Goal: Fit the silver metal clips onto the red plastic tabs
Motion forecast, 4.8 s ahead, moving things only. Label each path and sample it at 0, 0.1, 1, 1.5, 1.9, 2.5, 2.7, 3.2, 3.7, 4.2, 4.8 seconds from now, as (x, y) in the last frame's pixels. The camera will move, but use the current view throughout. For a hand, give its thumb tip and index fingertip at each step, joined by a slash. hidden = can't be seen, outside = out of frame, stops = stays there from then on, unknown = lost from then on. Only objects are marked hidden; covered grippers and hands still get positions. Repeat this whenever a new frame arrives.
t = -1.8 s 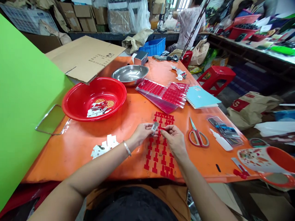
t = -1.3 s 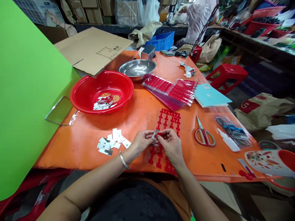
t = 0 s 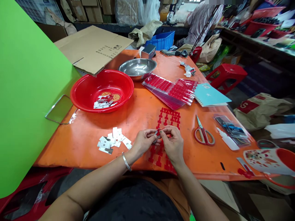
silver metal clip: (128, 144) (128, 144) (128, 144) (128, 144) (125, 144) (132, 137) (137, 137) (150, 128) (170, 113) (170, 113) (171, 117)
red plastic tab: hidden hidden hidden hidden hidden hidden hidden hidden (176, 115) (176, 117) (176, 123)
left hand: (161, 135)/(161, 133) (161, 135)/(161, 133) (157, 137)/(158, 136) (101, 98)/(104, 96) (122, 118)/(124, 117) (134, 137)/(135, 139) (138, 137)/(139, 139) (150, 127)/(148, 129) (168, 115)/(169, 114) (169, 115)/(170, 113) (168, 122)/(170, 118)
right hand: (163, 130)/(162, 132) (162, 130)/(163, 131) (156, 133)/(155, 135) (152, 136)/(150, 136) (130, 148)/(131, 146) (147, 138)/(145, 131) (146, 134)/(145, 135) (171, 123)/(169, 123) (178, 118)/(177, 118) (179, 117)/(177, 117) (176, 123)/(180, 122)

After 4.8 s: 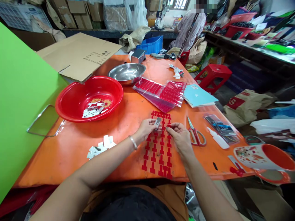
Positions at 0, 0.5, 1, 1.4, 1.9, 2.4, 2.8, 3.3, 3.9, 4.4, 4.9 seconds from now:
clear sheet of red tabs: (158, 144) (158, 144) (158, 144) (158, 144) (158, 144) (158, 144) (158, 144) (158, 144) (158, 144) (156, 146) (157, 150)
silver metal clip: (158, 123) (141, 139) (140, 140) (142, 140) (142, 140) (141, 141) (142, 142) (142, 142) (97, 105) hidden hidden
red plastic tab: (166, 127) (149, 138) (149, 139) (150, 138) (149, 138) (149, 136) (149, 136) (149, 137) hidden hidden hidden
left hand: (159, 126)/(160, 122) (152, 142)/(151, 136) (152, 143)/(151, 136) (152, 143)/(152, 136) (153, 143)/(152, 137) (150, 140)/(150, 138) (151, 140)/(151, 138) (152, 142)/(153, 139) (96, 100)/(99, 96) (149, 119)/(149, 120) (151, 122)/(150, 116)
right hand: (166, 126)/(170, 126) (148, 138)/(153, 136) (149, 138)/(153, 136) (149, 138)/(153, 136) (150, 138)/(153, 136) (152, 137)/(152, 137) (152, 136)/(153, 137) (149, 137)/(150, 137) (157, 127)/(157, 127) (158, 112)/(157, 113) (154, 116)/(154, 115)

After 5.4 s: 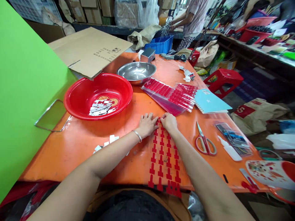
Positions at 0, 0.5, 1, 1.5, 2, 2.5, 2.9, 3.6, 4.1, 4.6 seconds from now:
silver metal clip: (124, 151) (124, 151) (124, 151) (124, 151) (123, 150) (124, 143) (128, 146) (132, 146) (142, 148) (147, 149)
red plastic tab: hidden (161, 120) (160, 119) (166, 125) (160, 147) (157, 147) (139, 132) (143, 137) (152, 146) (151, 146)
left hand: (159, 126)/(158, 118) (160, 126)/(158, 118) (159, 126)/(158, 117) (157, 121)/(155, 112) (120, 150)/(122, 148) (122, 140)/(122, 144) (128, 144)/(129, 144) (133, 142)/(137, 146) (144, 149)/(144, 146) (151, 154)/(152, 148)
right hand: (162, 118)/(161, 118) (162, 118)/(160, 118) (162, 119)/(161, 118) (165, 125)/(169, 125) (160, 147)/(165, 146) (156, 148)/(162, 146) (134, 143)/(139, 133) (141, 148)/(144, 141) (150, 148)/(155, 145) (149, 148)/(155, 146)

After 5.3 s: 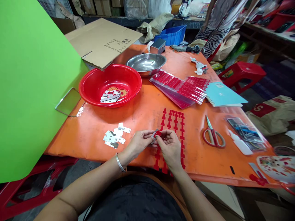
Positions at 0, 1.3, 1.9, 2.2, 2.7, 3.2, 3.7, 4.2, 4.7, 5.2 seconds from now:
silver metal clip: (155, 134) (156, 134) (156, 134) (157, 134) (158, 133) (153, 128) (123, 92) hidden hidden hidden
red plastic tab: (158, 133) (158, 131) (158, 131) (158, 131) (159, 130) (156, 127) hidden hidden hidden hidden
left hand: (161, 138)/(161, 134) (158, 135)/(161, 133) (159, 135)/(161, 133) (160, 135)/(162, 133) (161, 134)/(163, 132) (156, 127)/(155, 129) (127, 91)/(128, 88) (171, 114)/(169, 115) (173, 117)/(170, 112) (172, 118)/(170, 113)
right hand: (156, 134)/(161, 133) (161, 130)/(162, 131) (160, 130)/(162, 131) (160, 129)/(162, 131) (162, 127)/(161, 131) (159, 128)/(158, 132) (178, 112)/(176, 112) (176, 111)/(174, 111) (175, 111)/(173, 111) (180, 111)/(180, 112)

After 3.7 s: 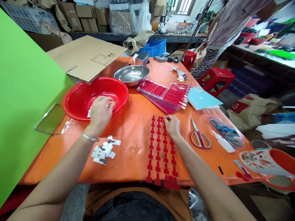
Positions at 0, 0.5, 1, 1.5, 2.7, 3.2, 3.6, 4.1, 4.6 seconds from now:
silver metal clip: hidden hidden hidden hidden (121, 137) (129, 139) (131, 136) (133, 143) (143, 145)
red plastic tab: hidden (163, 117) (161, 119) (166, 119) (155, 144) (156, 146) (155, 146) (152, 145) (147, 145)
left hand: (113, 103)/(114, 101) (159, 121)/(158, 122) (161, 124)/(159, 119) (160, 125)/(158, 120) (119, 132)/(123, 123) (130, 142)/(132, 132) (131, 137)/(130, 137) (135, 142)/(135, 142) (150, 151)/(150, 145)
right hand: (165, 119)/(163, 119) (164, 118)/(162, 118) (163, 118)/(161, 118) (167, 117)/(167, 118) (152, 145)/(158, 143) (153, 146)/(159, 145) (153, 146)/(158, 145) (150, 147)/(155, 145) (146, 146)/(150, 144)

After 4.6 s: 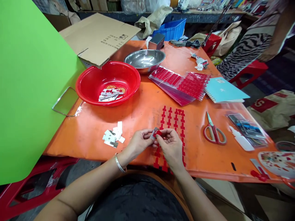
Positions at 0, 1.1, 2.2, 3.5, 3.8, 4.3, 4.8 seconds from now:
left hand: (162, 139)/(161, 133) (160, 136)/(161, 133) (162, 136)/(164, 133) (139, 96)/(140, 95) (171, 114)/(170, 117) (178, 116)/(176, 112) (178, 117)/(176, 111)
right hand: (157, 133)/(161, 133) (157, 133)/(160, 133) (161, 130)/(163, 132) (184, 111)/(182, 112) (182, 110)/(179, 111) stops

